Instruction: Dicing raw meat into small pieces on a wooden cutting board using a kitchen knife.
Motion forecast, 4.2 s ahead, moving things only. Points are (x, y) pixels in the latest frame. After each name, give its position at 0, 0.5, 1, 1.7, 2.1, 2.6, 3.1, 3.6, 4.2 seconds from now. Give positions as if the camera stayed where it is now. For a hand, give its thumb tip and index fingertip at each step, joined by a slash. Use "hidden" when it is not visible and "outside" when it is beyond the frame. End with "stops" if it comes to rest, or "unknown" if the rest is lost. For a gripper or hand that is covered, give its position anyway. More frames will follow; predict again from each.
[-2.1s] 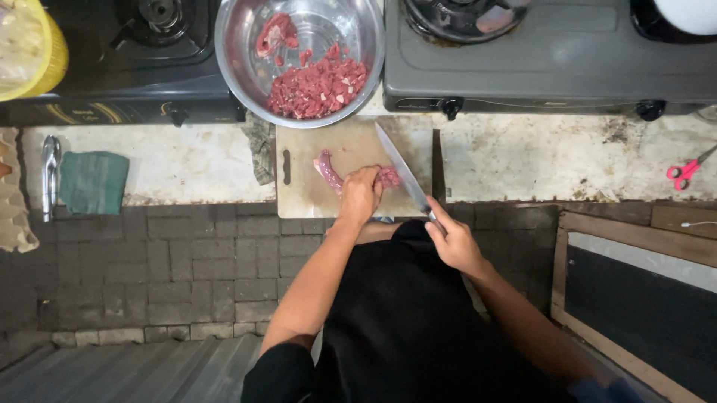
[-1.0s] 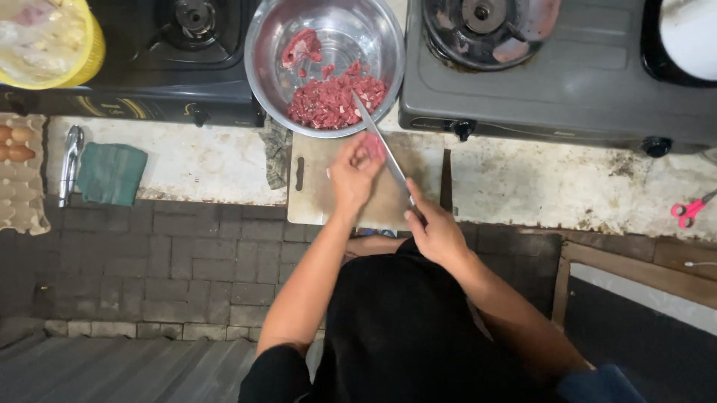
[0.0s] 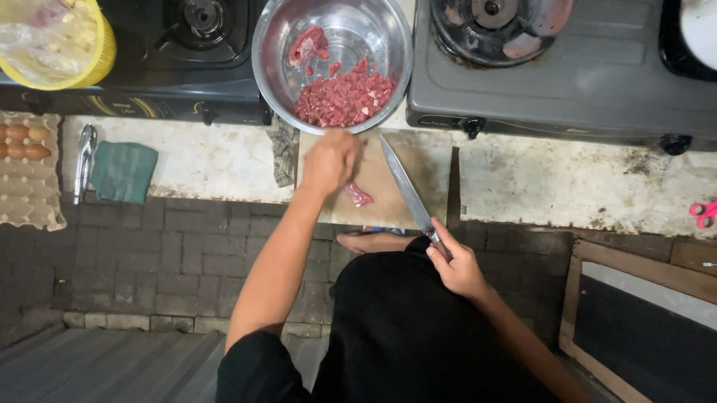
kitchen knife: (413, 198) (418, 208) (422, 200) (423, 208) (427, 207) (404, 214) (410, 213) (414, 205) (398, 198)
strip of raw meat: (355, 193) (349, 194) (351, 175) (389, 205) (377, 202) (373, 201) (374, 195) (372, 189) (372, 189)
left hand: (353, 151)/(354, 151) (338, 188)/(336, 180) (376, 205)/(379, 202) (383, 188)/(384, 173) (363, 189)/(367, 187) (371, 206)/(376, 202) (380, 213)/(384, 210) (389, 208)/(393, 196) (380, 198)/(382, 195)
right hand: (431, 252)/(433, 223) (438, 257)/(438, 228) (440, 252)/(442, 226) (437, 259)/(441, 232) (441, 259)/(445, 230) (427, 259)/(425, 231) (429, 261)/(428, 233) (432, 252)/(433, 226) (432, 232)/(420, 212)

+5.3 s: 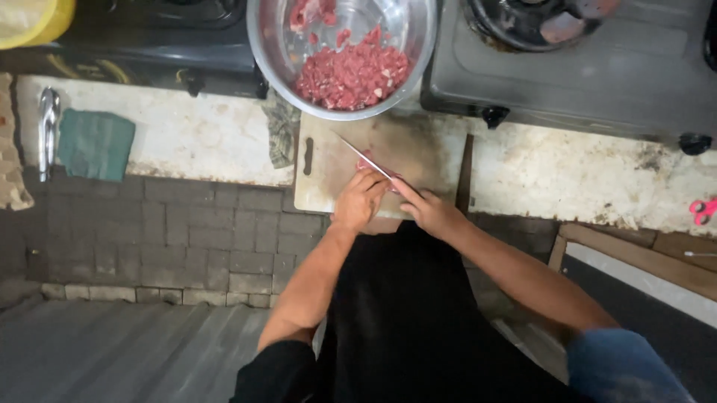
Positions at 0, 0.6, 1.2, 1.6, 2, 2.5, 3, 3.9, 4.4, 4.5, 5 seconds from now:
kitchen knife: (376, 168) (371, 162) (423, 198) (418, 207) (407, 192) (403, 189) (392, 183) (389, 187) (466, 242) (487, 247) (459, 229)
strip of raw meat: (372, 168) (370, 171) (386, 186) (382, 183) (390, 184) (388, 183) (385, 180) (390, 183) (394, 185) (402, 190) (402, 185)
left hand: (384, 188)/(390, 184) (384, 189)/(388, 186) (365, 178)/(369, 175) (353, 169)/(357, 166) (379, 193)/(386, 184) (384, 199)/(385, 188) (381, 191)/(385, 184) (378, 187)/(380, 182) (377, 192)/(384, 187) (385, 193)/(402, 178) (396, 194)/(388, 189)
right hand: (401, 205)/(393, 181) (395, 199)/(387, 172) (450, 244)/(448, 215) (449, 247)/(443, 222) (443, 223)/(432, 200) (441, 220)/(428, 199) (426, 221)/(410, 193) (424, 232)/(413, 199) (509, 290)/(496, 255) (518, 292)/(511, 257) (475, 275)/(478, 243)

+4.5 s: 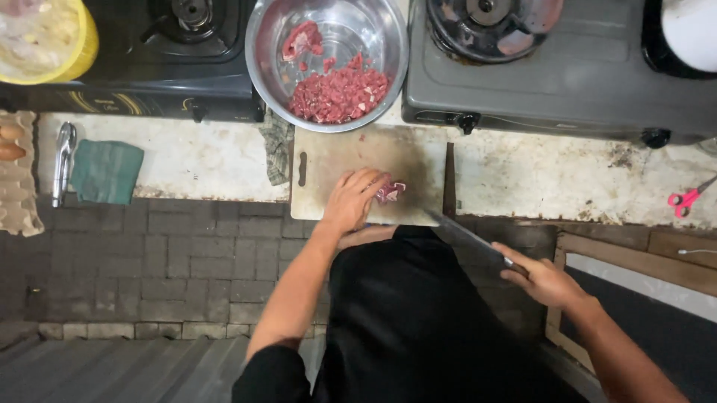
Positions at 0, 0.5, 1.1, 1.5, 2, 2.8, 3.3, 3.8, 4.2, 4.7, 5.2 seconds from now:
kitchen knife: (473, 240) (445, 225) (428, 229) (435, 225) (432, 219) (437, 225) (435, 227) (441, 229) (450, 223) (435, 231) (433, 221)
strip of raw meat: (389, 190) (390, 188) (382, 189) (380, 189) (389, 187) (379, 189) (379, 187) (378, 187) (393, 184) (377, 185) (374, 185)
left hand: (374, 195)/(388, 179) (384, 196)/(377, 193) (363, 185)/(366, 183) (365, 198)/(369, 183) (386, 202)/(394, 199) (358, 198)/(363, 180) (354, 196)/(358, 189) (352, 199)/(357, 194) (393, 182)/(397, 177) (379, 171)/(375, 168) (362, 193)/(369, 174)
right hand: (506, 280)/(496, 247) (464, 267)/(465, 237) (458, 266)/(451, 238) (458, 269)/(455, 241) (458, 264)/(456, 235) (472, 269)/(465, 239) (471, 264)/(462, 237) (475, 275)/(472, 245) (467, 269)/(467, 239) (461, 278)/(461, 250) (460, 263)/(459, 236)

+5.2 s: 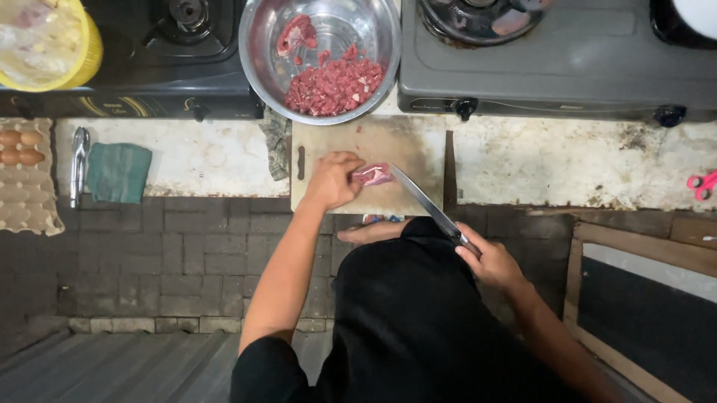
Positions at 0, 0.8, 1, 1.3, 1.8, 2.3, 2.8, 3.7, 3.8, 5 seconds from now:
kitchen knife: (431, 209) (417, 207) (422, 203) (419, 197) (408, 194) (404, 190) (389, 171) (391, 182) stops
strip of raw meat: (371, 175) (375, 176) (377, 178) (384, 177) (385, 179) (382, 173) (382, 172) (379, 175) (378, 174) (373, 177)
left hand: (360, 183)/(366, 164) (369, 187)/(367, 172) (367, 192)/(363, 181) (389, 185)/(382, 166) (389, 184)/(387, 175) (386, 175)/(387, 171) (388, 179)/(385, 173) (379, 174)/(378, 170) (378, 173)/(377, 169) (379, 186)/(378, 183)
right hand: (460, 252)/(458, 224) (440, 248)/(438, 220) (442, 248)/(442, 221) (441, 243)/(441, 213) (437, 243)/(431, 220) (429, 239)/(421, 207) (413, 218)/(406, 185) (419, 231)/(410, 199) (413, 224)/(405, 193) (416, 229)/(409, 200)

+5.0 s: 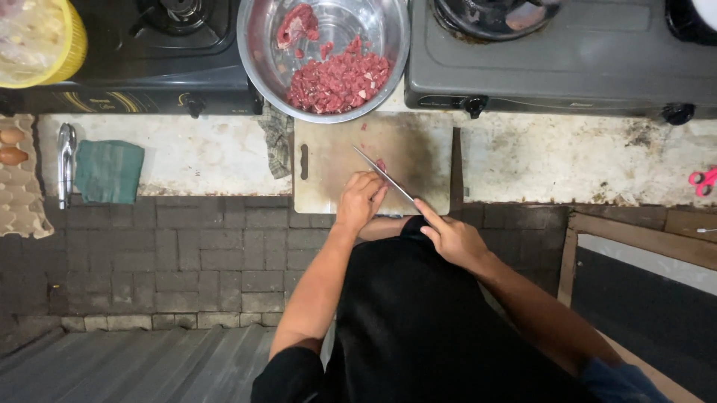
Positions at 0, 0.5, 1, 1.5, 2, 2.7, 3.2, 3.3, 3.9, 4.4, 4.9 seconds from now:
kitchen knife: (394, 184) (398, 189) (366, 160) (384, 176) (386, 174) (392, 185) (382, 174) (373, 167) (377, 172) (389, 170) (389, 182)
right hand: (425, 230)/(418, 201) (425, 238)/(417, 203) (397, 207)/(386, 177) (413, 226)/(404, 192) (416, 216)/(406, 184) (421, 232)/(414, 202) (410, 223)/(399, 188) (405, 214)/(392, 182) (412, 218)/(399, 188) (413, 208)/(402, 178) (415, 222)/(408, 191)

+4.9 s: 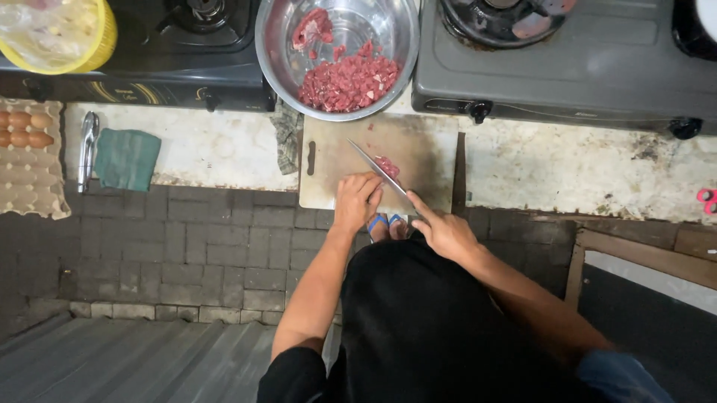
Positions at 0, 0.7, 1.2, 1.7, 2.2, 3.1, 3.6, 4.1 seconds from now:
kitchen knife: (391, 181) (390, 191) (370, 173) (395, 169) (379, 176) (363, 173) (376, 180) (372, 178)
strip of raw meat: (378, 186) (372, 189) (370, 186) (365, 181) (366, 182) (360, 182) stops
left hand: (381, 189)/(384, 181) (380, 188)/(378, 184) (376, 183)/(375, 180) (370, 177)/(368, 176) (373, 186)/(368, 175) (365, 180)/(364, 177) (364, 184)/(362, 181) (369, 196)/(361, 179)
right hand: (415, 222)/(409, 192) (420, 238)/(410, 207) (398, 217)/(389, 185) (416, 212)/(411, 183) (405, 218)/(399, 190) (396, 217)/(380, 184) (405, 215)/(393, 188) (402, 225)/(396, 196)

